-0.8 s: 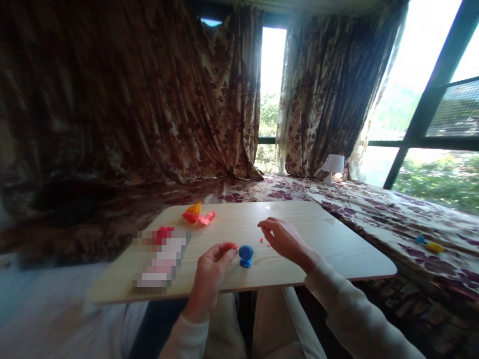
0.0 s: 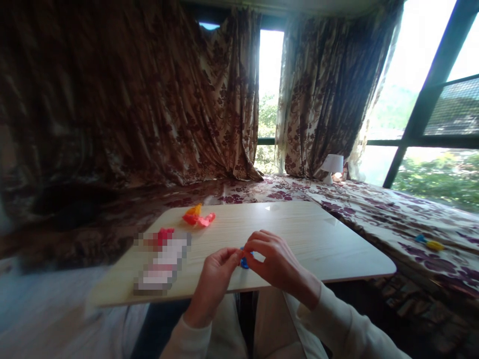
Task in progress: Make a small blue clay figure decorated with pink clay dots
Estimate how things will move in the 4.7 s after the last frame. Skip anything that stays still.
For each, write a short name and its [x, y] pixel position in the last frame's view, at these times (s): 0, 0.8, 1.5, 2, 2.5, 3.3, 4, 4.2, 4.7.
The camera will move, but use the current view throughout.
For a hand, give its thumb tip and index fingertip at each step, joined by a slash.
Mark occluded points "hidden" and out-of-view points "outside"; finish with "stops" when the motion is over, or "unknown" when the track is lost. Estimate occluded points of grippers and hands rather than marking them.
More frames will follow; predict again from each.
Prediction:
left hand: [244, 251]/[245, 257] [239, 248]/[235, 246] [238, 251]/[235, 245] [243, 251]/[242, 250] [243, 250]/[245, 257] [236, 248]/[237, 250] stops
right hand: [247, 253]/[243, 260] [288, 238]/[281, 242] [287, 231]/[278, 231] [245, 253]/[239, 254] [247, 252]/[243, 258] [282, 229]/[279, 234] [278, 228]/[275, 234] [280, 227]/[274, 230] [265, 225]/[258, 224]

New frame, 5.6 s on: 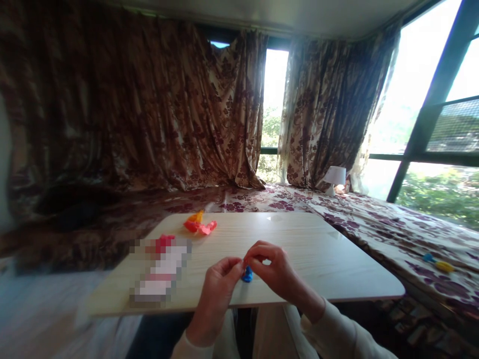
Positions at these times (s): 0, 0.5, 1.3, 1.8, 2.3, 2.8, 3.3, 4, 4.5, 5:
pink clay piece: [243, 263] [228, 269] [227, 264] [226, 261] [227, 260] hidden hidden hidden hidden hidden
pink clay dot: hidden [261, 274] [249, 278] [260, 266] [269, 261] [277, 275] [275, 271] [277, 264] [283, 268] hidden
left hand: [247, 262]/[246, 267] [230, 271]/[233, 271] [234, 272]/[239, 275] [228, 261]/[226, 260] [229, 263]/[228, 258] [225, 275]/[226, 276] stops
right hand: [249, 260]/[244, 267] [264, 274]/[260, 279] [252, 280]/[247, 285] [262, 265]/[260, 274] [273, 269]/[266, 267] [283, 282]/[276, 286] [279, 270]/[275, 279] [285, 265]/[275, 268] [295, 262]/[282, 261] [299, 285]/[280, 274]

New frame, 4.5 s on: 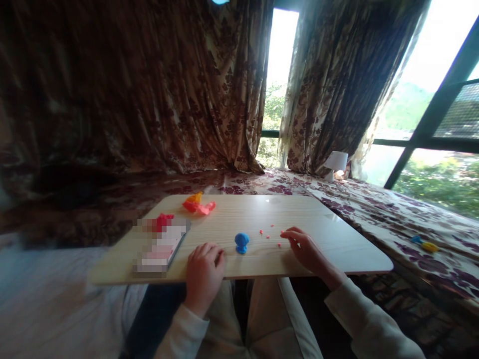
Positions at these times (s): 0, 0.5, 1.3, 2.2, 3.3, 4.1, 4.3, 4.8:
left hand: [222, 253]/[224, 254] [223, 252]/[224, 253] [222, 253]/[224, 255] [222, 253]/[224, 255] [222, 251]/[224, 255] [225, 269]/[229, 255] [236, 280]/[236, 256] [237, 277]/[233, 252]
right hand: [291, 240]/[279, 239] [294, 260]/[276, 250] [279, 247]/[273, 254] [293, 279]/[272, 254] [293, 286]/[274, 255] [293, 284]/[274, 257] [289, 287]/[270, 259] [286, 283]/[269, 254]

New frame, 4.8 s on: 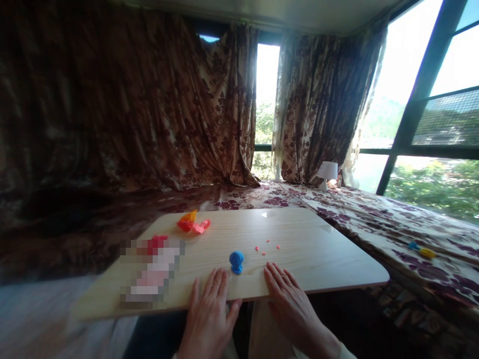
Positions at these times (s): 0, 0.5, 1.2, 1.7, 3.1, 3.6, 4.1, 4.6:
left hand: [234, 303]/[229, 274] [228, 306]/[222, 276] [242, 311]/[234, 276] [237, 296]/[228, 268] [204, 288]/[211, 277] [289, 266]/[289, 270] [274, 264]/[280, 265] [200, 282]/[202, 275]
right hand: [286, 306]/[266, 274] [290, 303]/[272, 272] [279, 309]/[258, 276] [283, 308]/[262, 269] [275, 264]/[275, 271] [300, 256]/[301, 261] [294, 263]/[286, 263] [290, 263]/[288, 273]

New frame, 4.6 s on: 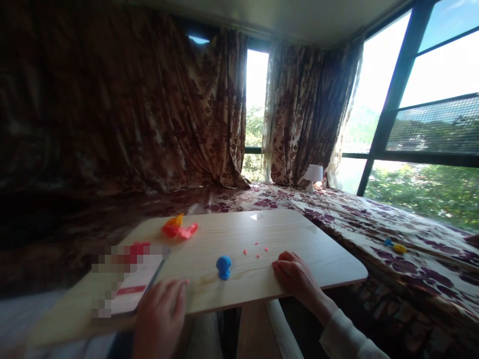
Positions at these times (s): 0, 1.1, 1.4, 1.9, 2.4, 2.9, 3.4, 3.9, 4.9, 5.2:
right hand: [277, 265]/[274, 275] [285, 312]/[263, 280] [285, 314]/[263, 281] [276, 314]/[256, 283] [268, 313]/[249, 280] [282, 275]/[261, 246] [278, 262]/[268, 260] [276, 260]/[270, 265] [274, 272]/[269, 278] [274, 272]/[271, 282]

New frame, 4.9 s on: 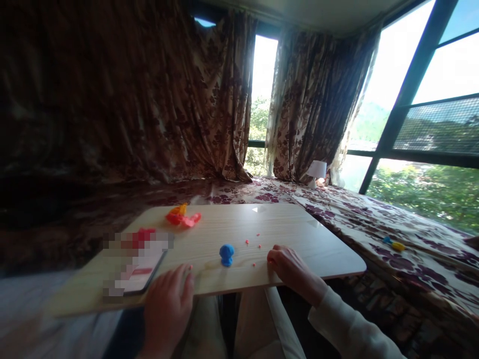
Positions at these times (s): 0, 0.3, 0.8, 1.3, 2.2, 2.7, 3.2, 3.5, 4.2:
pink clay dot: [247, 242] [247, 242] [247, 242] [247, 242] [247, 242] [247, 242] [247, 242] [247, 242] [279, 263]
left hand: [193, 277]/[192, 267] [192, 279]/[192, 268] [192, 279]/[193, 269] [202, 286]/[195, 264] [204, 284]/[195, 264] [203, 285]/[195, 264] [202, 285]/[195, 264] [204, 284]/[195, 264] [203, 280]/[195, 264]
right hand: [275, 260]/[270, 267] [275, 260]/[272, 270] [294, 289]/[268, 265] [284, 295]/[263, 267] [284, 303]/[268, 269] [304, 278]/[281, 246] [277, 256]/[259, 244] [260, 246]/[246, 241] [289, 251]/[283, 250]

